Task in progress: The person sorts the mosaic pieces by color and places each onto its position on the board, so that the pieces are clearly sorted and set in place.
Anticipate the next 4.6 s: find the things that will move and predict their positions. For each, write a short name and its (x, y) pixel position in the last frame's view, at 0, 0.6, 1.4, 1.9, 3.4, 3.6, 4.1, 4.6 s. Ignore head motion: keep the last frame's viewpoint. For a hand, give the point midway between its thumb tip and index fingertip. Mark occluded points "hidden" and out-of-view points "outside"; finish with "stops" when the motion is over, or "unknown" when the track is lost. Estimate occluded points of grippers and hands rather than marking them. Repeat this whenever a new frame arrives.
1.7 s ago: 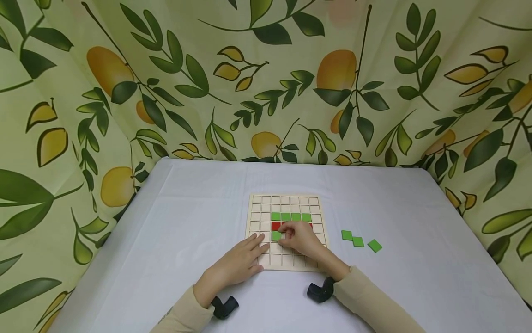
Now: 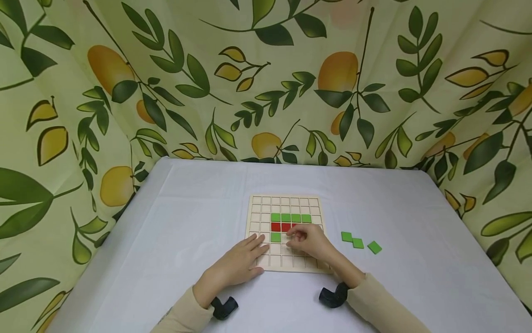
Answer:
green square tile: (347, 237) (347, 237) (347, 237) (347, 237) (345, 236) (345, 236) (340, 235) (323, 237)
right hand: (290, 244) (307, 249) (332, 247) (348, 244) (354, 241) (353, 241) (349, 239) (331, 243)

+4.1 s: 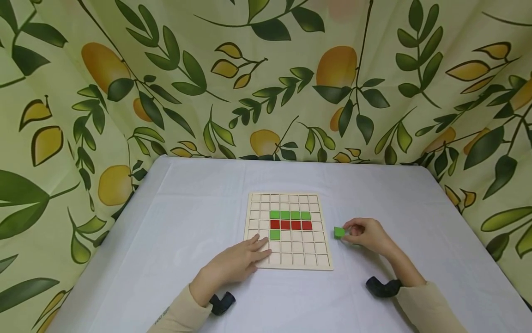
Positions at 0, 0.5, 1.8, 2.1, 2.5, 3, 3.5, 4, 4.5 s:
green square tile: (339, 232) (322, 234) (288, 234) stops
right hand: (348, 236) (330, 241) (295, 240) (293, 239) (293, 239) (292, 239) (292, 239) (292, 239) (296, 241)

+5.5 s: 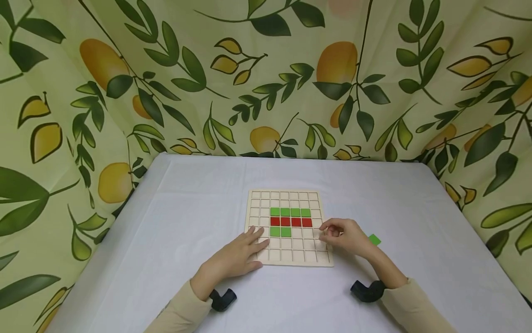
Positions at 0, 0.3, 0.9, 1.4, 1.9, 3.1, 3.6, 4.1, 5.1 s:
right hand: (325, 239) (336, 238) (350, 234) (360, 233) (373, 238) (380, 243) stops

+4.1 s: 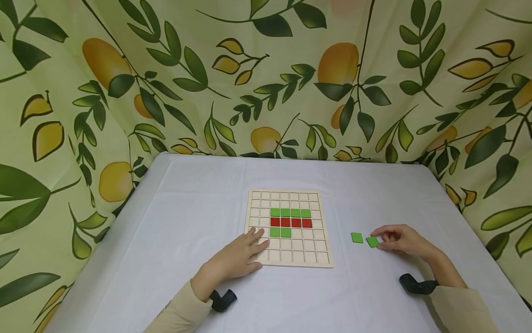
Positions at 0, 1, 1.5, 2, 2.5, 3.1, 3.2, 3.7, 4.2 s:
green square tile: (372, 241) (373, 238) (370, 233) (358, 229) (352, 229) (342, 232) (340, 232) (334, 232) (326, 234)
right hand: (381, 244) (383, 243) (379, 238) (368, 233) (359, 234) (351, 236) (349, 237) (342, 237) (334, 239)

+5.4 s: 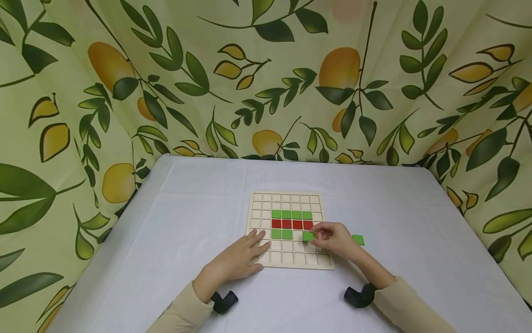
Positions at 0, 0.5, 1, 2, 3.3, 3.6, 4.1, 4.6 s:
right hand: (314, 241) (309, 238) (307, 238) (304, 238) (304, 239) (307, 240) (317, 240) (325, 238)

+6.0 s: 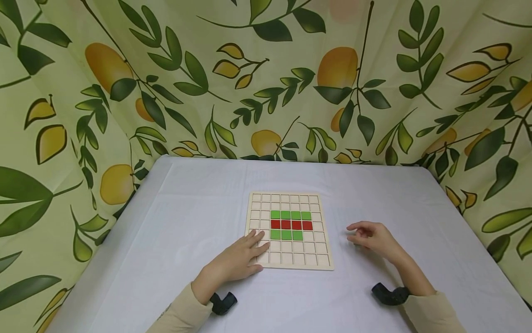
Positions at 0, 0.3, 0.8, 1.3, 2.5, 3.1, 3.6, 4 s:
green square tile: (357, 239) (357, 239) (357, 239) (357, 239) (356, 238) (348, 237) (343, 237) (337, 236)
right hand: (352, 236) (354, 238) (359, 242) (363, 244) (363, 244) (355, 242) (351, 241) (343, 240)

